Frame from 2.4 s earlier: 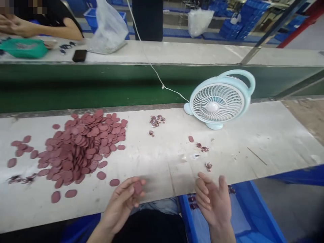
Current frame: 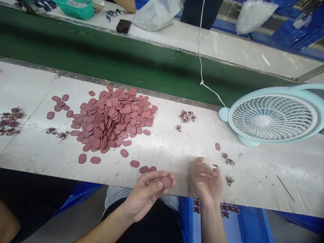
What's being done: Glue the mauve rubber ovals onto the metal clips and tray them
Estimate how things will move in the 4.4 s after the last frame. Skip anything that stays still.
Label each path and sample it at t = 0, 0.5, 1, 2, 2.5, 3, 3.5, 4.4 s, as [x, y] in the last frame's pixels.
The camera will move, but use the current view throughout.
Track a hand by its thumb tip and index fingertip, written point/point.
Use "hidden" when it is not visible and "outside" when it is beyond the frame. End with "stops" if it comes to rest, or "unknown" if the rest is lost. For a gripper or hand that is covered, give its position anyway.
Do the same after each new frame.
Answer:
mauve rubber oval: [166, 182] [149, 175] [143, 171] [158, 183] [171, 191] [172, 190] [170, 186] [241, 224]
bunch of metal clips: [187, 116] [185, 116] [184, 125] [182, 145] stops
metal clip: hidden hidden hidden [182, 175] [176, 190] [176, 189] [174, 183] [240, 222]
left hand: [163, 183]/[166, 175] [147, 174]/[150, 167] [142, 171]/[144, 165] [154, 184]/[157, 175] [169, 196]/[168, 185] [170, 194]/[170, 200] [167, 191]/[166, 188] [138, 162]/[138, 159]
right hand: [215, 164]/[207, 157] [173, 122]/[180, 113] [172, 142]/[177, 132] [183, 177]/[182, 171] [175, 193]/[171, 192] [176, 191]/[170, 188] [175, 186]/[171, 182] [242, 218]/[242, 218]

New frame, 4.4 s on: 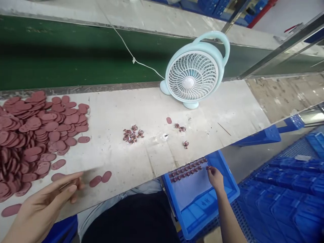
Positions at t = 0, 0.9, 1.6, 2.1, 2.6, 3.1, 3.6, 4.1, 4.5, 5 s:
clear glue bottle: [159, 139] [159, 139] [159, 139] [155, 168] [159, 181] [158, 181] [162, 178] [166, 149] [168, 137] [168, 137]
mauve rubber oval: [58, 177] hidden [101, 197] [90, 199] [96, 199] [96, 198] [96, 199] [94, 199] [88, 190] [80, 193]
right hand: [208, 165]/[209, 164] [211, 159]/[211, 159] [164, 135]/[153, 137] [147, 175]/[138, 168] [133, 190]/[138, 174] [130, 190]/[135, 174] [132, 190]/[134, 174] unknown

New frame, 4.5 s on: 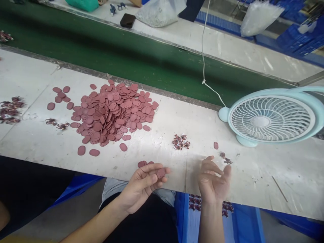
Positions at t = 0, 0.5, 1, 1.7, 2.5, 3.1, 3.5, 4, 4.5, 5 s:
mauve rubber oval: [160, 173] [155, 171] [167, 178] [171, 184] [173, 182] [173, 181] [214, 203] [244, 230] [233, 218] hidden
mauve rubber oval: [142, 164] [142, 164] [142, 164] [142, 164] [142, 164] [142, 164] [142, 164] [141, 163] [140, 162] [151, 171]
metal clip: hidden [186, 149] [183, 185] [175, 182] [177, 180] [177, 178] [222, 204] [246, 229] [234, 218] hidden
left hand: [158, 175]/[162, 166] [153, 173]/[157, 165] [166, 183]/[169, 171] [170, 190]/[168, 189] [172, 189]/[173, 190] [172, 187]/[172, 188] [147, 174]/[151, 164] unknown
right hand: [224, 164]/[215, 155] [189, 151]/[186, 144] [182, 187]/[181, 182] [174, 185]/[174, 184] [175, 185]/[176, 184] [177, 182]/[176, 182] [224, 205]/[221, 201] [249, 225]/[248, 224] [233, 213]/[235, 214] [252, 203]/[239, 197]

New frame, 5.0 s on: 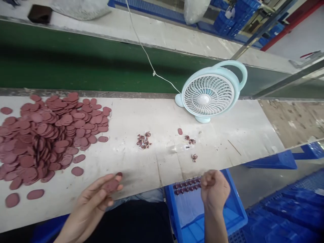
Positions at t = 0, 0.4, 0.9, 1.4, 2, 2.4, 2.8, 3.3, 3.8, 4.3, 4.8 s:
clear glue bottle: [179, 148] [179, 148] [175, 195] [174, 197] [168, 199] [177, 148] stops
mauve rubber oval: [111, 186] [127, 193] [128, 195] [126, 195] [126, 194] [112, 189] [93, 187] [95, 188] [102, 190] [109, 192] [115, 197]
metal clip: hidden hidden hidden hidden hidden hidden hidden [143, 143] [147, 162] [133, 177] [121, 192]
left hand: [109, 186]/[112, 176] [125, 197]/[130, 184] [127, 202]/[131, 186] [124, 202]/[131, 184] [125, 201]/[131, 184] [110, 193]/[114, 180] [91, 190]/[95, 179] [92, 190]/[98, 179] [100, 191]/[105, 181] [108, 196]/[111, 183] [115, 204]/[114, 189]
right hand: [214, 169]/[206, 168] [182, 145]/[174, 144] [151, 202]/[155, 185] [150, 201]/[153, 185] [149, 205]/[153, 185] [184, 144]/[177, 140] [125, 182]/[116, 177] [144, 149]/[142, 142] [149, 159]/[152, 158] [130, 182]/[131, 173] [123, 195]/[116, 192]

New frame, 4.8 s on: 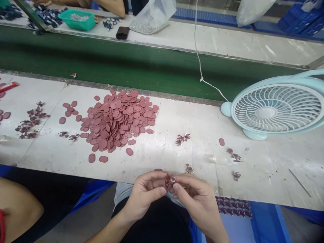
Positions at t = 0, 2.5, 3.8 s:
clear glue bottle: [219, 159] [219, 159] [216, 199]
mauve rubber oval: [169, 184] [205, 216] hidden
mauve rubber oval: [158, 170] [161, 172] [170, 184]
metal clip: [172, 182] [207, 218] hidden
left hand: [167, 190]/[165, 176] [159, 179]/[159, 165] [166, 186]/[172, 175]
right hand: [174, 185]/[168, 180] [208, 216]/[206, 216] [204, 194]/[206, 182]

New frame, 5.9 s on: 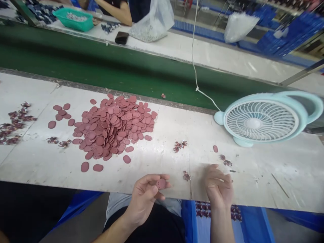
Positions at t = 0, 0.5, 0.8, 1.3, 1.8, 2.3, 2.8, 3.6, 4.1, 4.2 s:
mauve rubber oval: [161, 184] [137, 170] [136, 172] [154, 175] [160, 183] [160, 182] [168, 180] [190, 204] [235, 238] [236, 242]
metal clip: [164, 96] [164, 96] [170, 90] [155, 174] [160, 179] [159, 179] [170, 180] [208, 215] outside outside
few mauve rubber ovals: hidden hidden hidden hidden hidden hidden [127, 150] [154, 144] [165, 155] [160, 166]
left hand: [157, 186]/[159, 179] [133, 170]/[136, 165] [133, 172]/[136, 166] [150, 179]/[152, 170] [157, 186]/[156, 186] [157, 185]/[157, 186] [136, 167]/[136, 154] [155, 168]/[159, 145] [165, 166]/[167, 156] [166, 163]/[167, 157]
right hand: [230, 169]/[222, 163] [173, 101]/[174, 104] [170, 87]/[172, 88] [159, 178]/[159, 176] [160, 182]/[162, 183] [161, 181]/[162, 182] [173, 176]/[171, 177] [200, 203]/[192, 198] outside/[235, 235] outside/[234, 240]

